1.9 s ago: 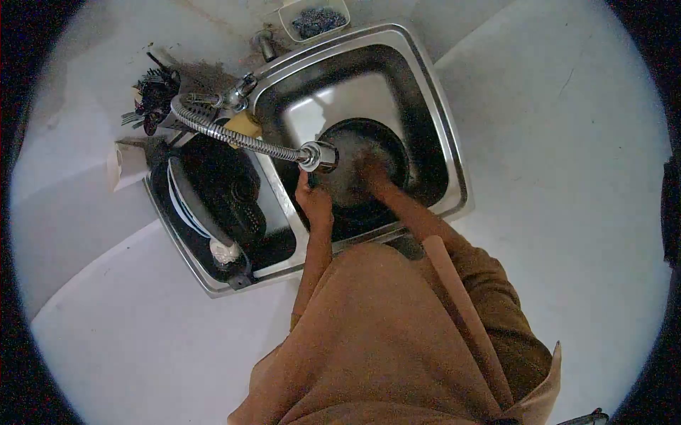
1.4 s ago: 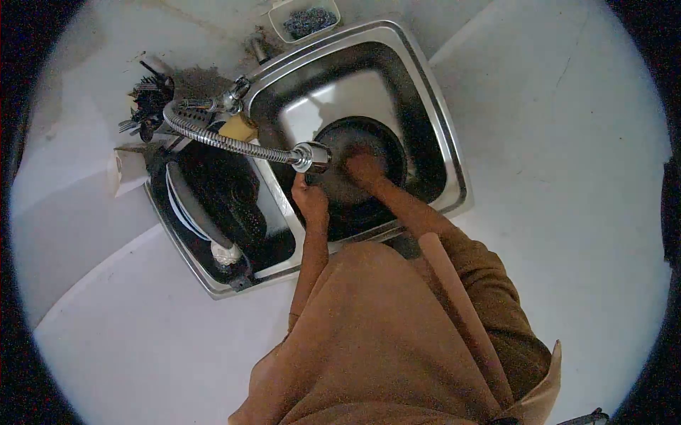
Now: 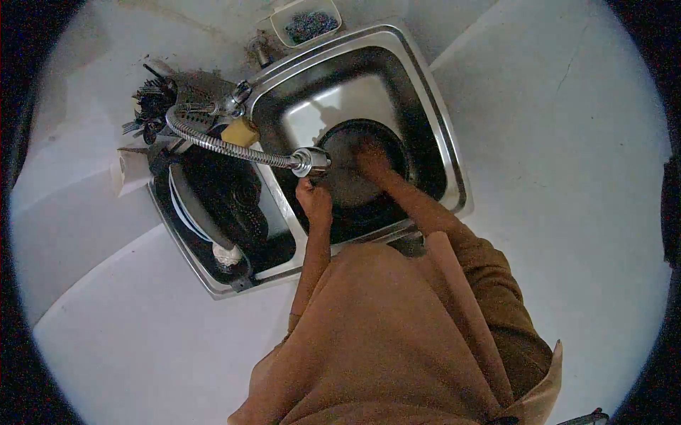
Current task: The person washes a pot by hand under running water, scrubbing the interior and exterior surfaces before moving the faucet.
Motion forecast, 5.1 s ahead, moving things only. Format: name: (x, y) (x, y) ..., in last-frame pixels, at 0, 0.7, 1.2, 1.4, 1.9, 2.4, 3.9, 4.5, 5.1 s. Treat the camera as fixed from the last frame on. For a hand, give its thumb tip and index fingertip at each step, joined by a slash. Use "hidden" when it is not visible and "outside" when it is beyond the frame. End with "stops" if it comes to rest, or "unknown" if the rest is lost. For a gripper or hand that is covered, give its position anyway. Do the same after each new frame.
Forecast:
right hand: (363, 165)/(362, 155) (358, 165)/(360, 152) (363, 181)/(361, 171) (365, 169)/(362, 158) (362, 176)/(360, 165) (366, 188)/(359, 166) (360, 188)/(355, 173) (360, 181)/(360, 164) (363, 175)/(357, 157)

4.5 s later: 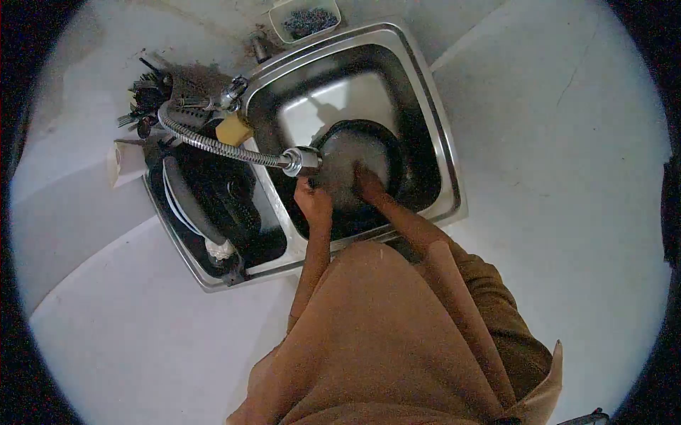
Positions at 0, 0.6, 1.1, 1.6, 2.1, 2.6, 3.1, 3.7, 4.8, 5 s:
left hand: (317, 182)/(314, 170) (320, 181)/(316, 171) (318, 180)/(312, 168) (318, 182)/(315, 170) (317, 180)/(316, 169) (318, 180)/(318, 163) (314, 186)/(309, 161) (308, 185)/(300, 160) (312, 179)/(312, 167) (314, 181)/(312, 167)
right hand: (355, 177)/(356, 161) (358, 171)/(352, 153) (353, 162)/(353, 148) (362, 175)/(359, 165) (355, 186)/(349, 159) (342, 182)/(342, 171) (358, 167)/(353, 160) (352, 196)/(342, 174) (347, 159)/(350, 141) (355, 184)/(352, 156)

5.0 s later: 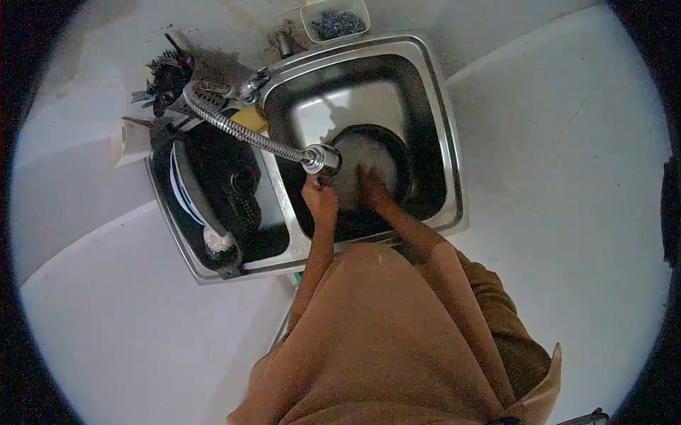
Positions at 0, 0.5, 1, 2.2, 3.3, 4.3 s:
right hand: (360, 191)/(360, 164) (365, 168)/(363, 153) (363, 184)/(364, 174) (363, 185)/(360, 161) (366, 179)/(365, 166) (363, 167)/(364, 152)

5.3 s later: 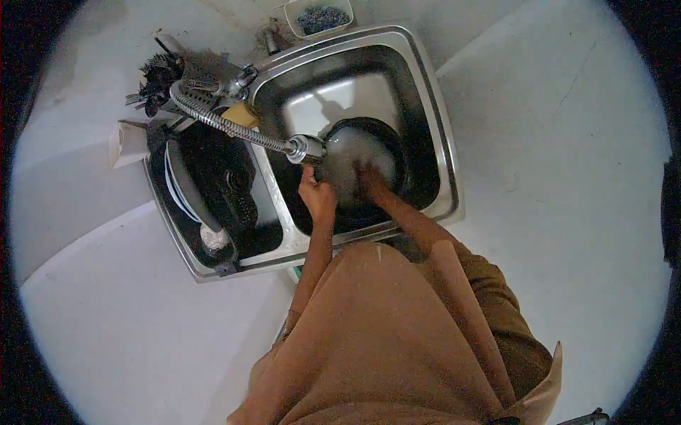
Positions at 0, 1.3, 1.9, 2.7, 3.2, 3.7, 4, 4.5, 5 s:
right hand: (358, 191)/(357, 161) (349, 157)/(347, 142) (357, 177)/(346, 165) (361, 163)/(359, 151) (361, 180)/(353, 158) (359, 161)/(358, 148) (359, 189)/(355, 163) (361, 171)/(360, 154) (355, 175)/(359, 165)

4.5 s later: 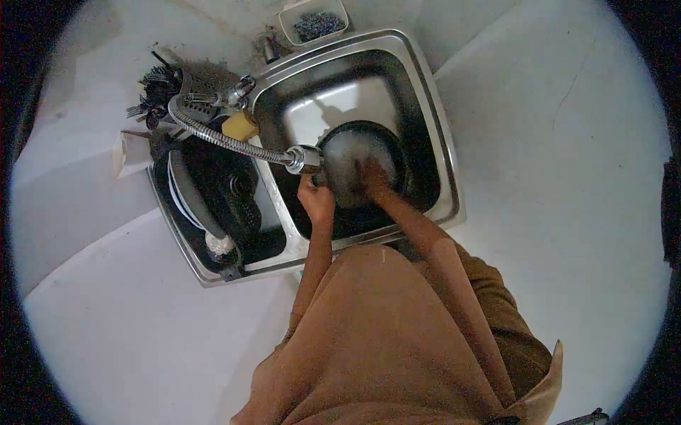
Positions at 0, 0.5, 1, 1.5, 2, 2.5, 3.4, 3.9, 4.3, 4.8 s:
right hand: (363, 175)/(362, 158) (357, 179)/(361, 169) (364, 187)/(364, 168) (357, 166)/(350, 151) (359, 169)/(358, 159) (360, 183)/(357, 166) (369, 172)/(371, 160) (362, 186)/(361, 165) (360, 171)/(361, 156) (366, 178)/(368, 171)

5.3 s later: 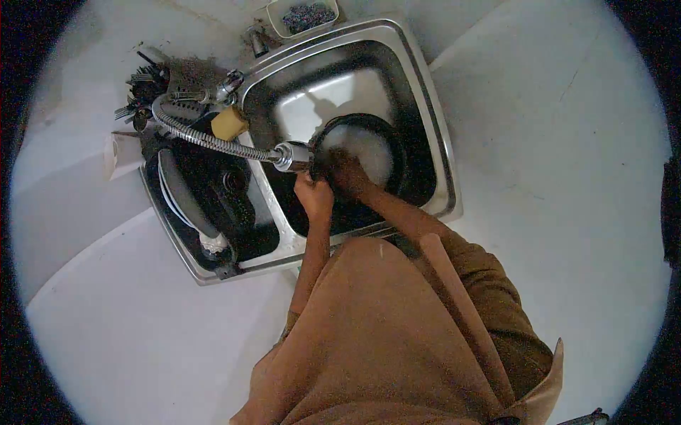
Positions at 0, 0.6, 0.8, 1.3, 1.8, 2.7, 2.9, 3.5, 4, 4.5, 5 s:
left hand: (318, 169)/(311, 149) (318, 176)/(317, 169) (317, 176)/(315, 167) (322, 175)/(318, 160) (313, 182)/(311, 166) stops
right hand: (334, 171)/(330, 154) (349, 166)/(342, 149) (346, 168)/(343, 144) (351, 165)/(347, 146) (360, 165)/(361, 157) (349, 162)/(353, 151) (356, 179)/(356, 160) (347, 161)/(346, 139) (357, 185)/(357, 170) (354, 178)/(356, 155) (352, 161)/(352, 144)

